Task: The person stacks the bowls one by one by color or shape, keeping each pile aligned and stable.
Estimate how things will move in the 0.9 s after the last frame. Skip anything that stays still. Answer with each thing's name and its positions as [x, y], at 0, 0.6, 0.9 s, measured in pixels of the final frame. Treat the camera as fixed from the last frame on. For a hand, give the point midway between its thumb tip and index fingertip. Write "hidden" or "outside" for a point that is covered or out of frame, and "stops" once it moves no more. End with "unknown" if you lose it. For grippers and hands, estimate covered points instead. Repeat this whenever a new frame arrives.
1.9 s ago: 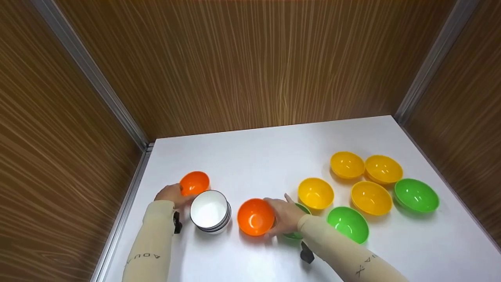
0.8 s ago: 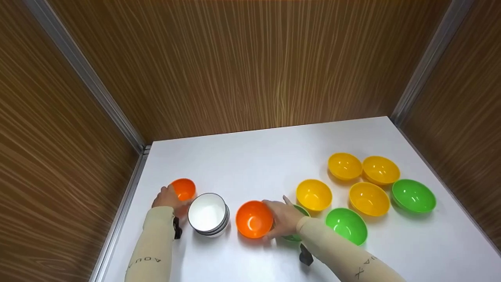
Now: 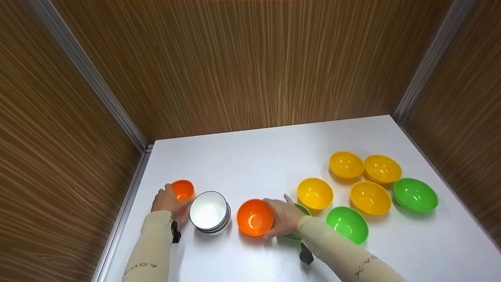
orange bowl: [181, 191] [173, 182] [178, 174]
left hand: [186, 191] [177, 182] [182, 175]

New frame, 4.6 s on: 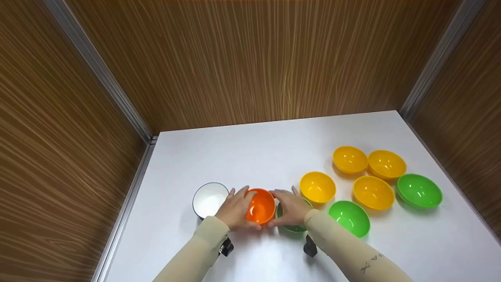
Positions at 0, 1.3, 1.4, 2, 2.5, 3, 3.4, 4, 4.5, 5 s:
green bowl: [296, 215] [297, 216] [297, 215] [298, 215] [310, 220] stops
green bowl: [349, 219] [348, 220] [348, 220] [347, 219] [347, 219] [346, 219] [346, 219] [345, 219] [344, 217] [337, 206]
left hand: [263, 207] [299, 213] [302, 214] [304, 211] [315, 216] [305, 219] stops
right hand: [272, 206] [353, 211] [354, 214] [350, 215] [350, 215] [350, 216] [348, 215] [346, 217] [344, 215] [338, 204]

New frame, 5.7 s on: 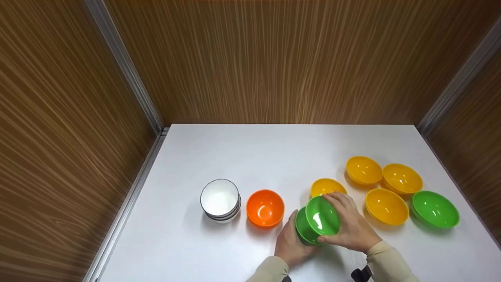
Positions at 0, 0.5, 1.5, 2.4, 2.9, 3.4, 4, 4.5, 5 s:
green bowl: [323, 216] [316, 220] stops
right hand: [325, 215] [318, 219] [313, 221] [321, 215] [383, 183] [450, 189] [452, 204] [445, 209] [443, 209]

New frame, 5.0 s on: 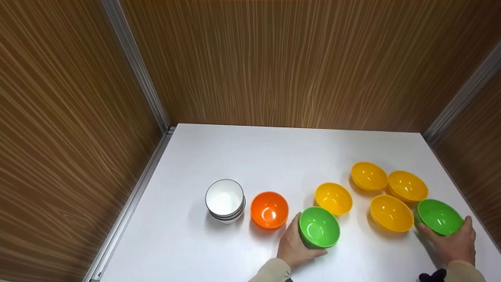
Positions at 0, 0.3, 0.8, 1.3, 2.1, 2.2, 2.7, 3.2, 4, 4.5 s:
green bowl: [440, 217] [440, 217] [444, 218] [448, 201] [376, 188] [365, 192] [333, 214] [322, 224] stops
right hand: [449, 218] [449, 219] [453, 221] [456, 203] [384, 190] [375, 193] [341, 213] [332, 223] stops

